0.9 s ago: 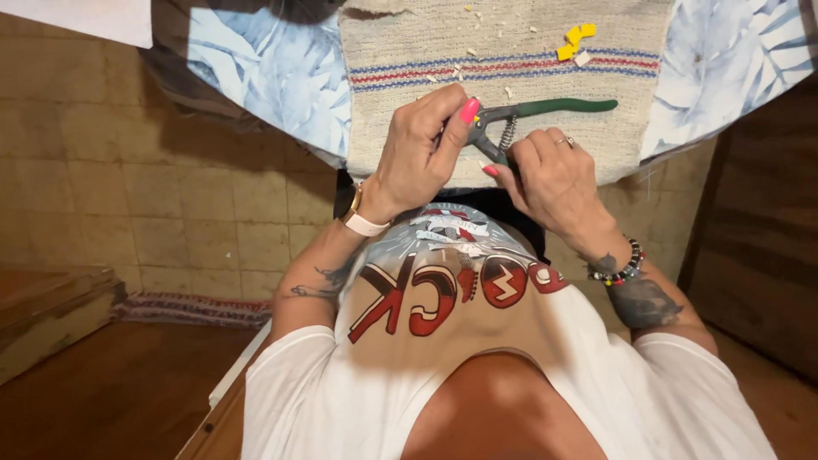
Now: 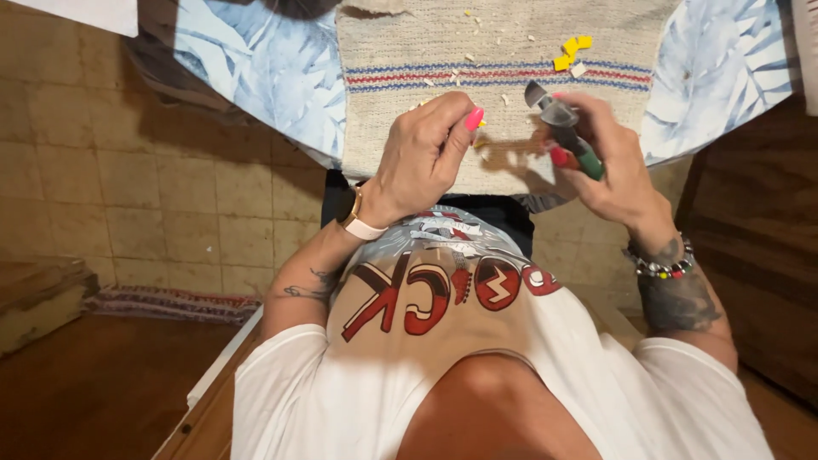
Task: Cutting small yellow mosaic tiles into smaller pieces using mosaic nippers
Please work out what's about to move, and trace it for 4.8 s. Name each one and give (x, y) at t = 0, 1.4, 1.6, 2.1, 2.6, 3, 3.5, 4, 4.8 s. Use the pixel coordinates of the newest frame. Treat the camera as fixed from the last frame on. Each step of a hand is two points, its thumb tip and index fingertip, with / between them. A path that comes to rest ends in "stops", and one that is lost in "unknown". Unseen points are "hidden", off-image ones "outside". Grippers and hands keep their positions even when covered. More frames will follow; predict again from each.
green-handled mosaic nippers: (565, 130) (535, 135) (533, 137) (523, 160) stops
small yellow mosaic tile piece: hidden (475, 126) (482, 118) (520, 113) outside outside outside outside outside
left hand: (476, 115)/(462, 135) (472, 117)/(474, 134) (474, 111)/(483, 135) (512, 103)/(518, 131) outside outside outside outside/(481, 11) (498, 3)/outside
right hand: (556, 157)/(554, 120) (540, 163)/(559, 112) (517, 168)/(560, 107) (512, 133)/(526, 107) outside outside outside outside outside

